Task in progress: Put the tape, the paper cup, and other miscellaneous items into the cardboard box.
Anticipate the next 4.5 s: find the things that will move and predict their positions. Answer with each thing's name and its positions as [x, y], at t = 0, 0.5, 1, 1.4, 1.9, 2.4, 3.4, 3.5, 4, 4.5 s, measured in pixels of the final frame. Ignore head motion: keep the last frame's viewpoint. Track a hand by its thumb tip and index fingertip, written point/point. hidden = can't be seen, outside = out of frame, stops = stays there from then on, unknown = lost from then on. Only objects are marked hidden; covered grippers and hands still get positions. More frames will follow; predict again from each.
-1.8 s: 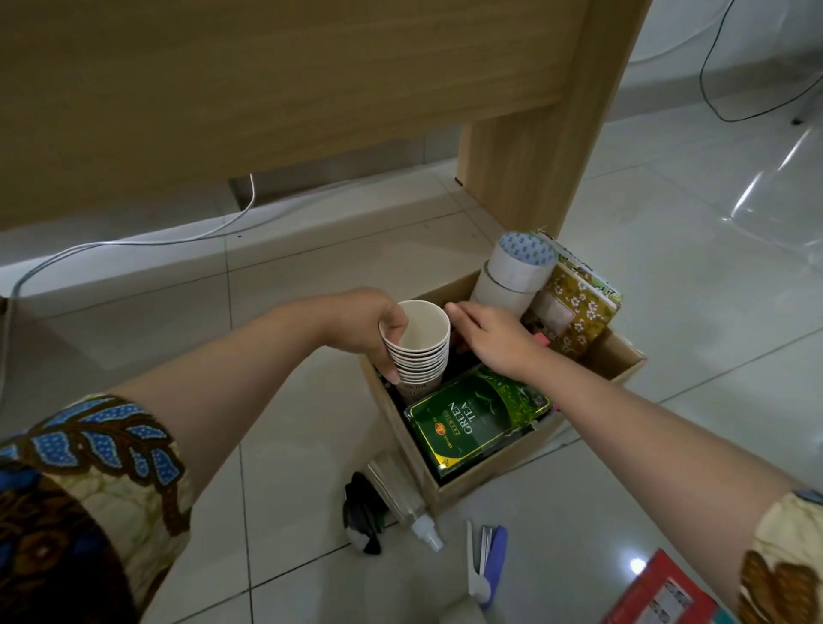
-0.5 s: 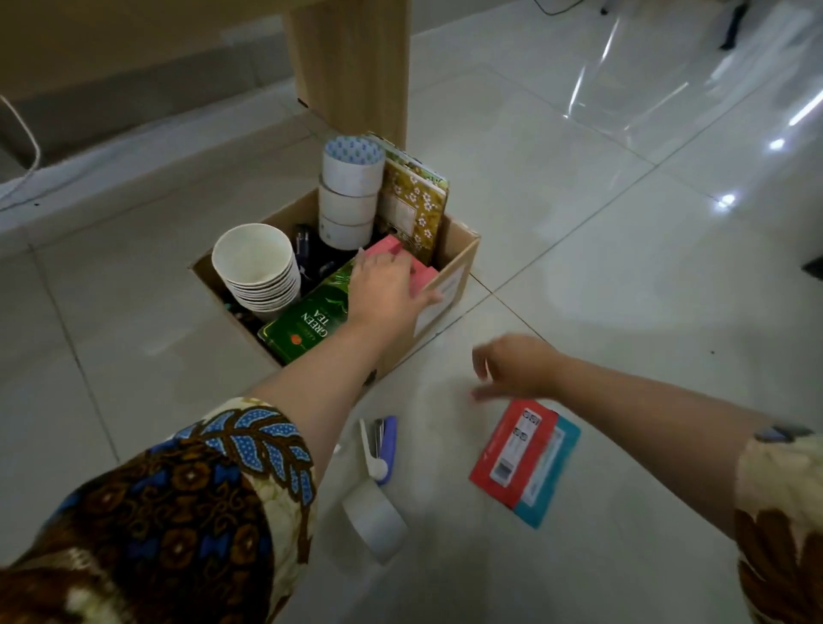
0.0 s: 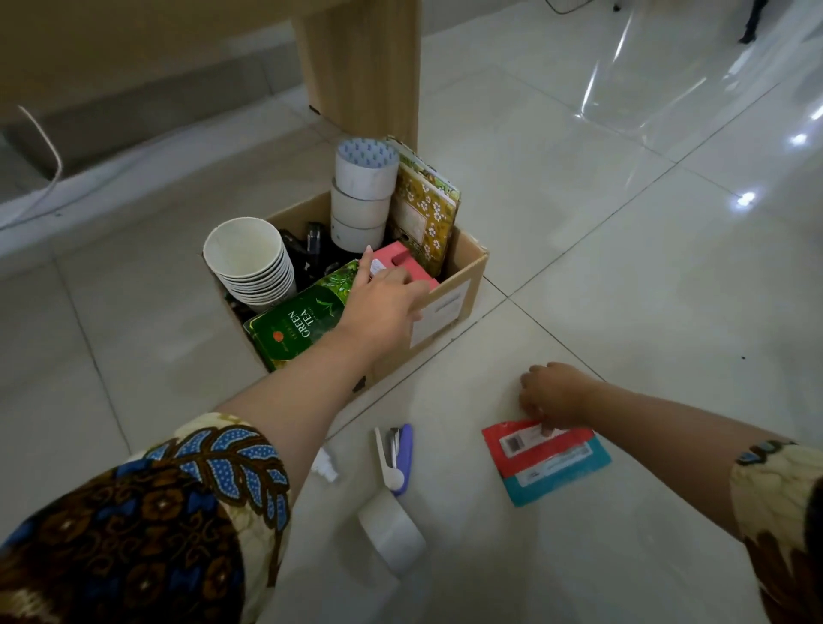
cardboard box: [354, 302] [335, 299] [327, 294] stops
red and blue packet: [545, 457] [488, 273] [405, 269] [395, 267] [361, 263] stops
purple and white stapler: [395, 458] [395, 458] [395, 458] [395, 458] [395, 458] [401, 453] [369, 282] [370, 281] [361, 280] [361, 280]
small clear spray bottle: [323, 464] [323, 464] [323, 464] [323, 464] [323, 464] [323, 464] [323, 464] [323, 464] [323, 464] [294, 417]
left hand: [417, 305]/[420, 295] [388, 320]/[380, 290] [385, 320]/[349, 247] [363, 316]/[327, 250] [303, 307]/[283, 298] [293, 308]/[279, 295] [305, 274]/[303, 268] [305, 274]/[302, 267] [184, 315]/[169, 307] [241, 303]/[225, 296]
right hand: [540, 424]/[533, 409] [486, 241]/[475, 236] [411, 226]/[402, 225] [412, 262]/[412, 236] [358, 353]/[384, 346] [377, 456]/[385, 418] [361, 263]/[359, 246] [365, 269]/[364, 240] [280, 412]/[312, 401] [293, 431]/[316, 418]

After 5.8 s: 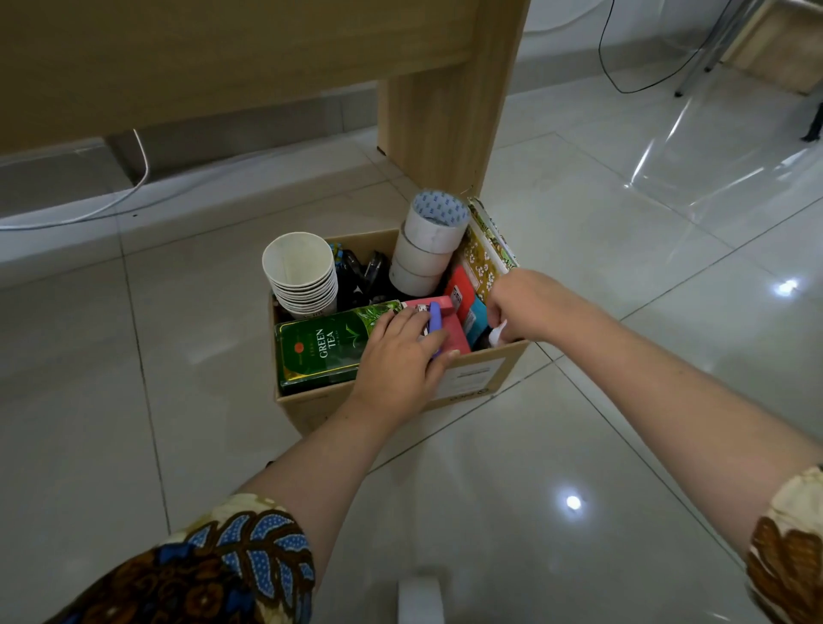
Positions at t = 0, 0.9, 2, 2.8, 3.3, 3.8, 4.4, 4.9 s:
roll of white tape: [419, 601] outside [447, 297] [436, 298] stops
black packet with white label: [273, 528] [273, 528] [273, 528] [273, 528] [260, 501] [371, 424] [394, 289] [380, 270]
left hand: [452, 349]/[440, 336] [395, 350]/[392, 328] [420, 306]/[417, 288] [261, 322]/[250, 301] [234, 334]/[234, 332] [256, 297]/[258, 316] [342, 302]/[350, 306] [300, 272]/[287, 290]
right hand: [501, 337]/[493, 325] [383, 618]/[407, 560] [433, 264]/[451, 261] [305, 458]/[335, 439] [251, 529]/[264, 485] [344, 438]/[327, 411] [392, 276]/[384, 276] [367, 236]/[385, 254]

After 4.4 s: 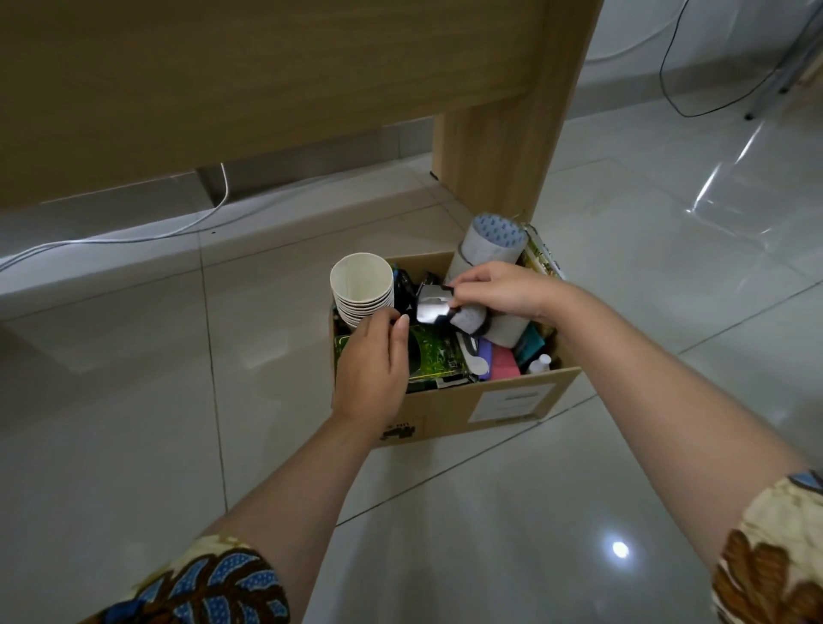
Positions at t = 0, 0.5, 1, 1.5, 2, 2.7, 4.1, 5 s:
cardboard box: [447, 360] [447, 360] [447, 360] [441, 354] [502, 355] [584, 346] [621, 216] [573, 159]
black packet with white label: [450, 309] [439, 295] [428, 306] [553, 87] stops
left hand: [400, 318]/[406, 323] [365, 290]/[351, 305] [330, 284]/[334, 302] [332, 284]/[344, 297] [412, 290]/[394, 301] [485, 254]/[457, 288] [579, 216]/[571, 218] [552, 169]/[543, 184]
right hand: [447, 296]/[439, 296] [423, 258]/[439, 275] [441, 284]/[444, 282] [460, 257]/[457, 251] [560, 277]/[554, 259] [656, 371]/[671, 362] [696, 192]/[693, 190] [639, 156]/[634, 170]

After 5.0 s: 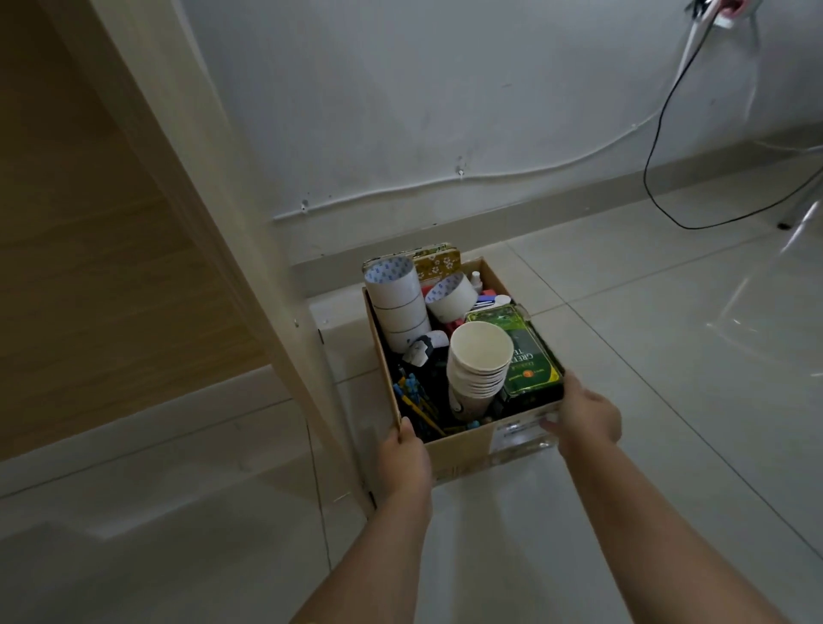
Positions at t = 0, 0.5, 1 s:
cardboard box: [463, 371] [420, 339] [410, 329]
left hand: [401, 419]/[403, 424] [366, 372]/[371, 387] [355, 363]/[360, 370]
right hand: [566, 377]/[562, 390] [503, 342]/[505, 345] [488, 324]/[490, 329]

